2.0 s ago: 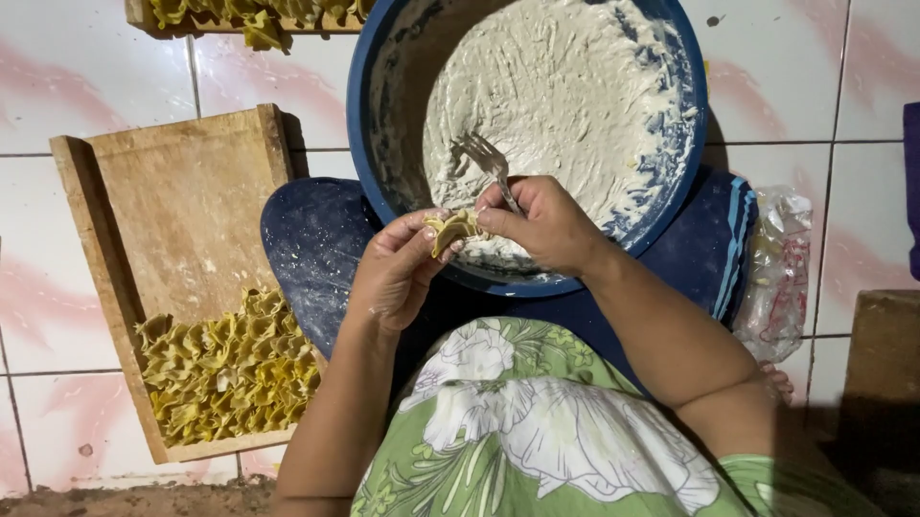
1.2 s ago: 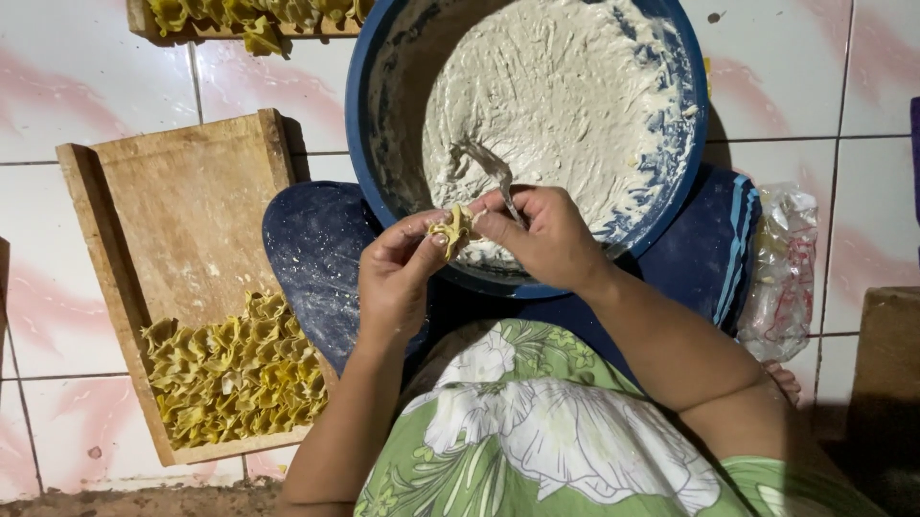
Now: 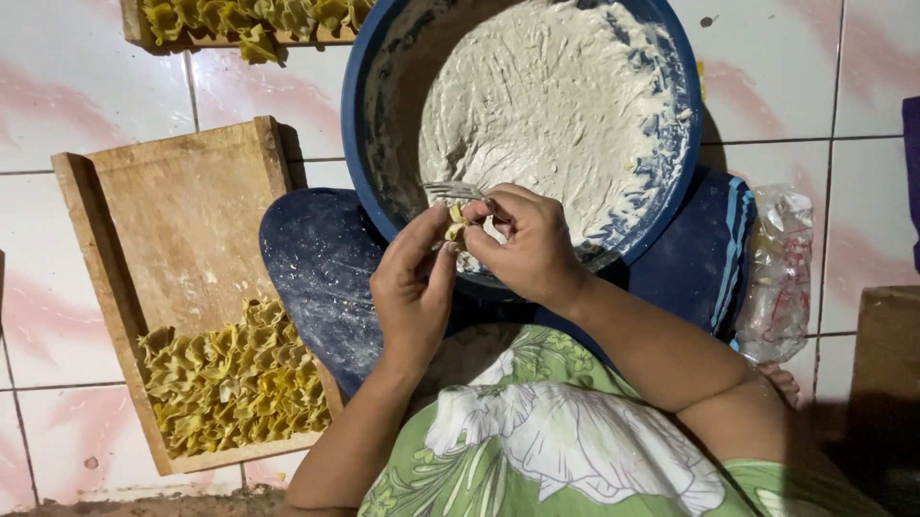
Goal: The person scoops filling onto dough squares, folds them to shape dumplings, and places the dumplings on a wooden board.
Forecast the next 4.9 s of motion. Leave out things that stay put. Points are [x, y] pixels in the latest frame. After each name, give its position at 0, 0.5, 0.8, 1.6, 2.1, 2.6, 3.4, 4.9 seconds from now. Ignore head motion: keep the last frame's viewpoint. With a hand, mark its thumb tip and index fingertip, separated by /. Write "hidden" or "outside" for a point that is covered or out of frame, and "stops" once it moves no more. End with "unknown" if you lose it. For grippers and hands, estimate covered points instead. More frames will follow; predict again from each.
metal fork: [474, 195] [474, 188] [497, 190] [495, 189] [500, 203] [509, 229] [496, 227] [542, 180]
yellow folded dumpling: [456, 224] [444, 224] [438, 227] [442, 237] [452, 242] [299, 281] [238, 310] hidden
left hand: [448, 244]/[437, 206] [441, 238]/[436, 199] [429, 231]/[431, 206] [434, 245]/[425, 214] [448, 269]/[471, 258] [307, 293]/[304, 284] [242, 306]/[234, 311] [539, 258]/[537, 268]
right hand: [470, 221]/[469, 217] [468, 231]/[461, 221] [462, 229]/[468, 208] [457, 229]/[460, 216] [467, 237]/[462, 232] [485, 247]/[480, 224] [476, 243]/[469, 226] [542, 187]/[517, 175]

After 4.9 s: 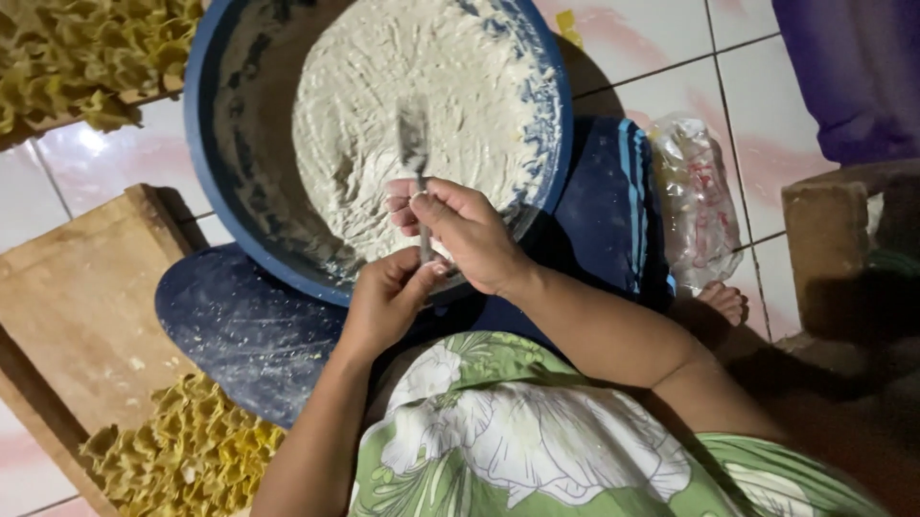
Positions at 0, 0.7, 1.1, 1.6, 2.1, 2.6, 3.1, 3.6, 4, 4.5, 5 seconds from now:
metal fork: [420, 187] [407, 180] [408, 177] [409, 181] [408, 181] [413, 181] [408, 178] [290, 246] [120, 300] [34, 361] [295, 224]
clear plastic bag: [696, 201] [692, 182] [691, 186] [688, 181] [689, 180] [686, 173] [684, 199] stops
stack of yellow dough squares: hidden hidden hidden [659, 160] [677, 153] [673, 151] [703, 163] [484, 192] [381, 205] [231, 407] [220, 399]
left hand: [444, 264]/[446, 274] [438, 248]/[440, 255] [438, 243]/[443, 254] [439, 246]/[439, 253] [431, 251]/[430, 263] [440, 249]/[441, 257] [433, 252]/[435, 264] [344, 294]/[359, 306] [234, 354]/[253, 349] [163, 406]/[193, 391] [312, 384]/[280, 379]
right hand: [417, 197]/[393, 189] [708, 196]/[710, 185] [685, 212]/[684, 212] [675, 210]/[679, 194] [682, 166]/[687, 165] [672, 166]/[677, 171] [700, 182]/[724, 156] [487, 187]/[488, 147] [398, 221]/[388, 192] [225, 362]/[201, 347] [282, 244]/[281, 247]

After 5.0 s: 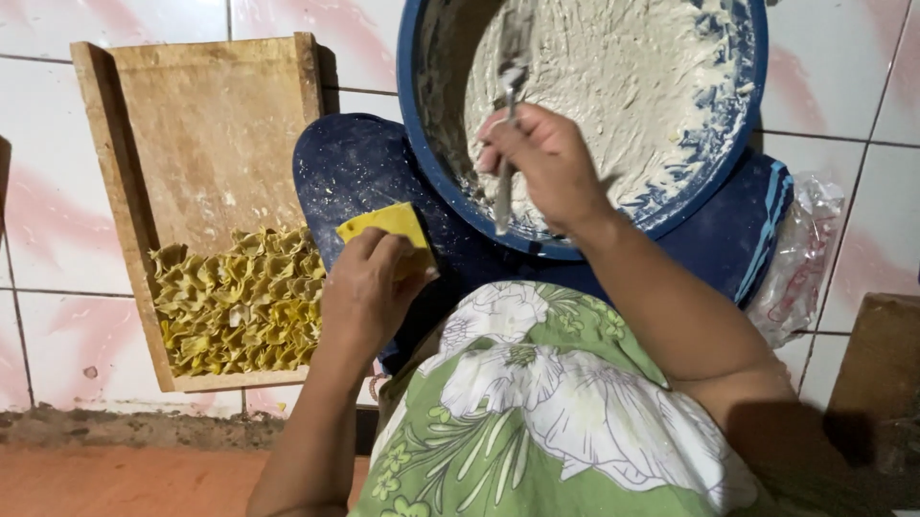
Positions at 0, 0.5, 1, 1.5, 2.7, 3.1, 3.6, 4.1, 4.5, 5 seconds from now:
metal fork: [510, 115] [470, 217] [428, 213] [560, 146] [534, 172] [525, 171] [523, 181] [549, 167] [520, 203] [534, 213]
yellow dough square wrapper: hidden [384, 229] [292, 218] [380, 202] [409, 175] [470, 165] [456, 168] [429, 159] [492, 190] [489, 223]
left hand: [429, 273]/[409, 255] [402, 254]/[400, 256] [232, 238]/[255, 213] [353, 220]/[356, 208] [382, 178]/[392, 172] [431, 151]/[458, 148] [416, 158]/[441, 154] [380, 155]/[417, 144] [461, 157]/[520, 173] [482, 166]/[529, 188]
right hand: [492, 128]/[481, 132] [455, 214]/[446, 217] [428, 234]/[420, 248] [581, 159]/[571, 159] [554, 187]/[545, 171] [543, 186]/[535, 167] [540, 187]/[530, 173] [548, 185]/[550, 166] [523, 188]/[523, 183] [517, 205]/[517, 196]

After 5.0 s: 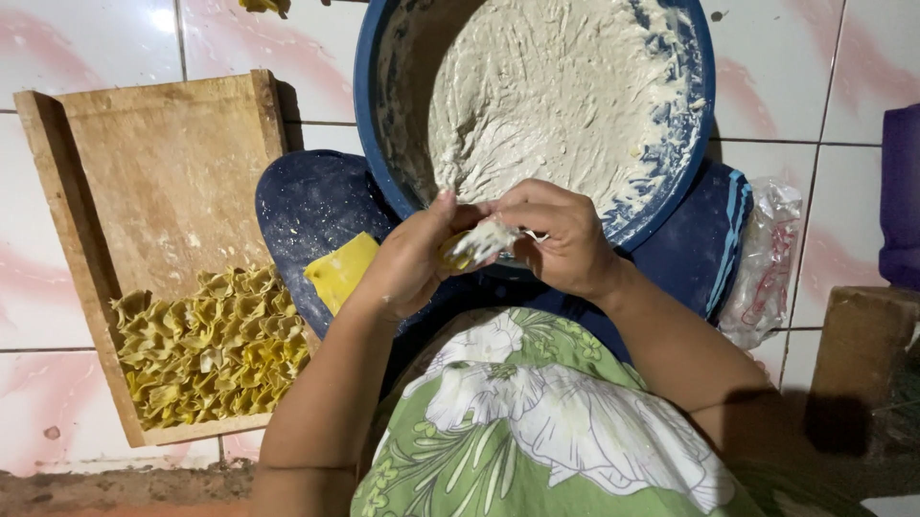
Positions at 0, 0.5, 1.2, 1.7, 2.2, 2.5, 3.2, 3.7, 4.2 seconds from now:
metal fork: [503, 236] [519, 220] [513, 240] [530, 200] [531, 196] [538, 199] [492, 217] [474, 214] [516, 189]
yellow dough square wrapper: [460, 247] [474, 234] [473, 238] [467, 239] [477, 250] [480, 244] [470, 238] [449, 237] [256, 234]
left hand: [448, 191]/[499, 207] [466, 230]/[480, 205] [469, 234]/[469, 217] [447, 235]/[458, 222] [454, 248]/[463, 233] [466, 244]/[468, 228] [455, 249]/[453, 220] [443, 247]/[433, 208] [265, 230]/[253, 233]
right hand: [485, 229]/[485, 219] [494, 218]/[496, 211] [490, 224]/[474, 218] [492, 218]/[495, 205] [503, 228]/[498, 223] [501, 224]/[495, 217] [474, 234]/[474, 219] [452, 235]/[455, 223] [492, 202]/[484, 200]

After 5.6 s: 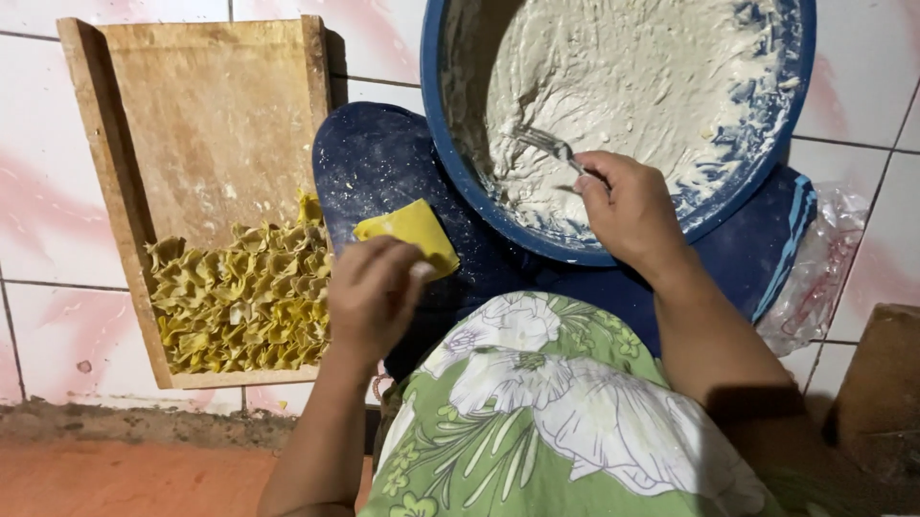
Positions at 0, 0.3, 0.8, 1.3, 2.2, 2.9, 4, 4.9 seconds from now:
metal fork: [571, 161] [565, 163] [546, 162] [543, 185] [531, 197] [510, 189] [534, 210] [564, 226]
yellow dough square wrapper: hidden [404, 233] [355, 218] [379, 214] [400, 203] [459, 175] [503, 217] [516, 224]
left hand: [424, 263]/[419, 252] [435, 258]/[433, 255] [309, 221]/[318, 210] [360, 208]/[358, 198] [375, 200]/[383, 180] [414, 177]/[439, 163] [482, 179]/[518, 202] [514, 217]/[516, 193]
right hand: [586, 176]/[576, 161] [581, 181]/[572, 168] [565, 172]/[550, 168] [555, 194]/[548, 190] [538, 201]/[530, 195] [530, 206]/[520, 184] [521, 205]/[526, 194] [527, 217]/[531, 208]

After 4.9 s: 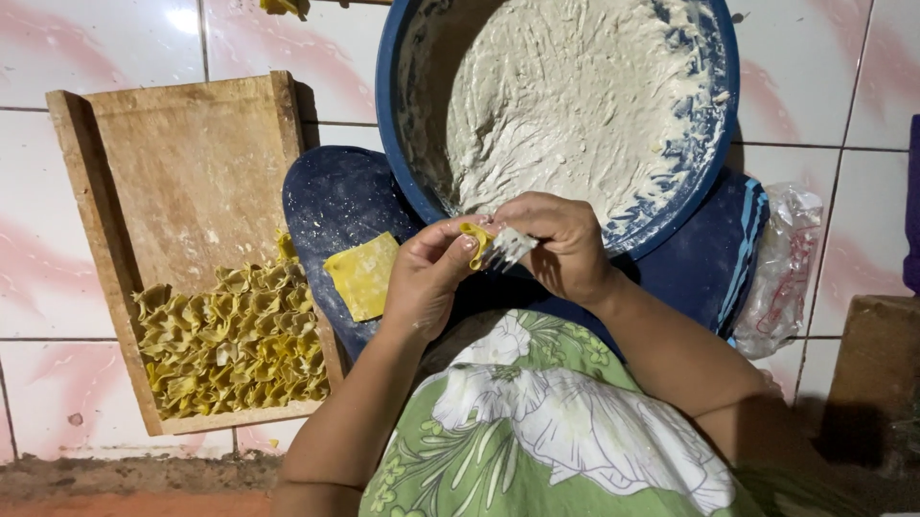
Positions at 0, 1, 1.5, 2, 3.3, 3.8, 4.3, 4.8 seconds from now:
metal fork: [517, 241] [528, 211] [527, 204] [510, 211] [507, 200] [506, 199] [526, 178] [503, 185]
yellow dough square wrapper: [476, 243] [464, 235] [477, 236] [494, 222] [234, 256] [272, 248] stops
left hand: [474, 237]/[477, 215] [443, 235]/[449, 223] [464, 236]/[461, 223] [483, 245]/[484, 213] [243, 253]/[231, 256] [279, 249]/[266, 252] [286, 256]/[281, 241] [414, 287]/[408, 285]
right hand: [483, 235]/[485, 226] [501, 223]/[491, 223] [491, 225]/[494, 226] [495, 227]/[500, 221] [492, 209]/[483, 204] [490, 210]/[481, 204] [525, 198]/[519, 201] [519, 192]/[507, 186]

